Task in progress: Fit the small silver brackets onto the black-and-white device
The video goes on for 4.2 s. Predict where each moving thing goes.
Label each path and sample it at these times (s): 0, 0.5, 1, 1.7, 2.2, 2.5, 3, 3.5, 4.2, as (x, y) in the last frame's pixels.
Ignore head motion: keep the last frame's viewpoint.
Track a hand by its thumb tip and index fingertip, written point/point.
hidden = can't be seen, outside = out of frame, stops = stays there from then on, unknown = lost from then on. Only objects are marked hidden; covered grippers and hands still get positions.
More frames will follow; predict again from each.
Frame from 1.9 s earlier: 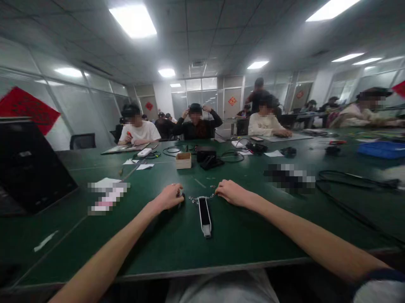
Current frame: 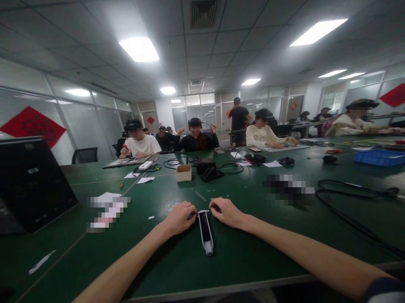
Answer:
left hand: (195, 216)/(196, 217) (196, 216)/(196, 218) (196, 217)/(197, 216) (189, 213)/(190, 215) (188, 217)/(187, 217) (186, 218)/(186, 218) (185, 227)/(185, 226) (191, 216)/(193, 211) (197, 215)/(198, 217)

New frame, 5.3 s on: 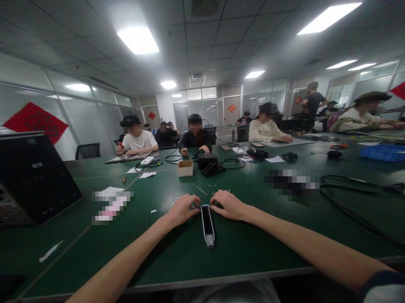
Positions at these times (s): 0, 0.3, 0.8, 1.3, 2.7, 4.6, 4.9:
left hand: (198, 211)/(200, 205) (195, 210)/(196, 206) (196, 210)/(197, 210) (197, 210)/(198, 210) (198, 210)/(199, 210) (128, 200)/(113, 194) (154, 187)/(148, 177)
right hand: (212, 208)/(212, 206) (220, 200)/(216, 198) (216, 200)/(216, 202) (216, 205)/(212, 206) (212, 210)/(210, 207) (214, 211)/(213, 207) (219, 205)/(216, 203)

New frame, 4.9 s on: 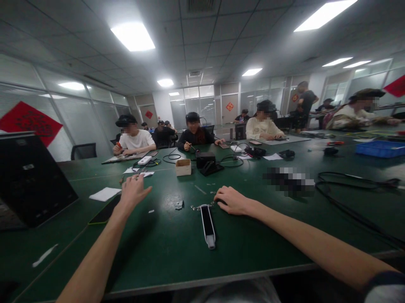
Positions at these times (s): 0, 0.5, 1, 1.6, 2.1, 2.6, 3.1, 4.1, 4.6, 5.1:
small silver bracket: (179, 205) (193, 211) (192, 211) (192, 210) (192, 210) hidden hidden (191, 209) stops
left hand: (151, 186)/(145, 176) (197, 211)/(200, 208) (196, 211)/(198, 208) (197, 210)/(198, 210) (196, 209)/(198, 210) (196, 209)/(198, 210) (196, 209)/(197, 211) (196, 210)/(198, 207) (190, 207)/(193, 208) (187, 215)/(188, 216)

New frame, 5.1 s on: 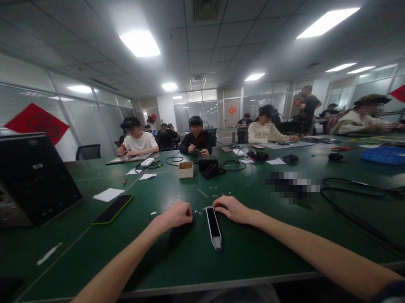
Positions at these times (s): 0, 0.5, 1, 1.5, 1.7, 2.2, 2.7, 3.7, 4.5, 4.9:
left hand: (190, 219)/(191, 220) (201, 211)/(202, 212) (203, 211)/(203, 211) (199, 213)/(201, 206) (195, 212)/(197, 212) (195, 212)/(196, 213) (201, 211)/(200, 211) (202, 213)/(202, 211) (203, 213)/(202, 211) (205, 213)/(204, 211)

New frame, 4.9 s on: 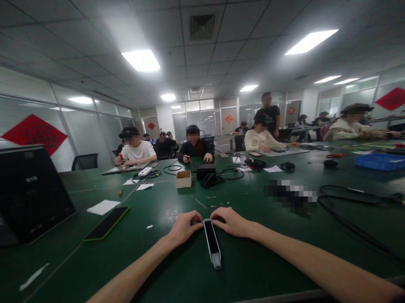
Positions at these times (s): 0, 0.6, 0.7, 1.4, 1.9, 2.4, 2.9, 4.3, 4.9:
left hand: (203, 225)/(202, 223) (191, 226)/(196, 222) (193, 225)/(197, 224) (193, 227)/(195, 226) (200, 224)/(200, 225) stops

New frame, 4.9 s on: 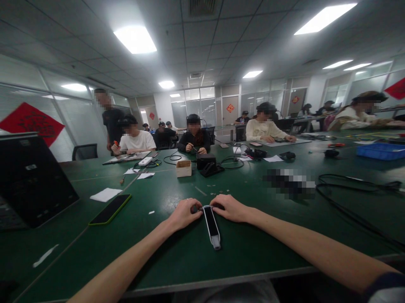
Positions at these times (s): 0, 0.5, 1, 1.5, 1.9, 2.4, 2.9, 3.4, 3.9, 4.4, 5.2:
small silver bracket: (194, 209) (192, 209) (187, 208) (181, 207) (177, 206) hidden hidden hidden hidden hidden hidden
left hand: (201, 212)/(202, 209) (197, 214)/(200, 212) (196, 219)/(196, 217) (196, 209)/(195, 208) (207, 208)/(201, 204) (201, 206)/(199, 203) (199, 212)/(200, 212) stops

